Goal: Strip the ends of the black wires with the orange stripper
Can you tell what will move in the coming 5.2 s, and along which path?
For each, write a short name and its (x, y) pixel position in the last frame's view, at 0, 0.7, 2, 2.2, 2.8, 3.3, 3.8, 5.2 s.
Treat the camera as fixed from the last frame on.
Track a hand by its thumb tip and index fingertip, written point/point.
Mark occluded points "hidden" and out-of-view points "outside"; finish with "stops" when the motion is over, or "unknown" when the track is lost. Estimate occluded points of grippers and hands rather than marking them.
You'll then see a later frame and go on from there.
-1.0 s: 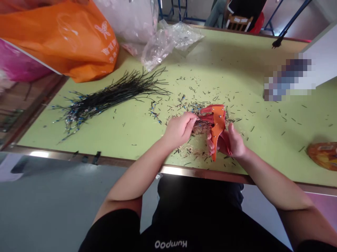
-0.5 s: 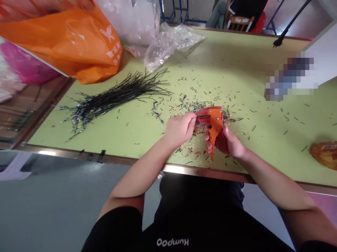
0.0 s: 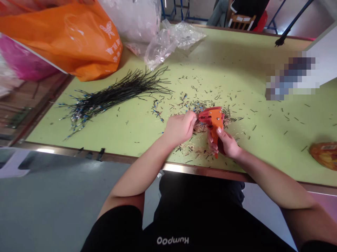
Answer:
orange and red wire stripper: (216, 125) (270, 103) (222, 120) (222, 120) (218, 123) (218, 124) (216, 125) (217, 122)
short black wire: (199, 118) (182, 100) (211, 124) (211, 122) (201, 114) (200, 117) (198, 117) (207, 120)
left hand: (194, 118)/(193, 121) (176, 101)/(178, 103) (206, 128)/(208, 131) (207, 128)/(209, 131) (196, 116)/(196, 115) (193, 116)/(197, 118) (193, 116)/(195, 119) (201, 122)/(203, 124)
right hand: (217, 127)/(212, 142) (272, 103)/(250, 111) (223, 126)/(206, 132) (223, 125)/(210, 135) (231, 121)/(207, 137) (233, 120)/(209, 137) (225, 124)/(210, 141) (223, 129)/(206, 130)

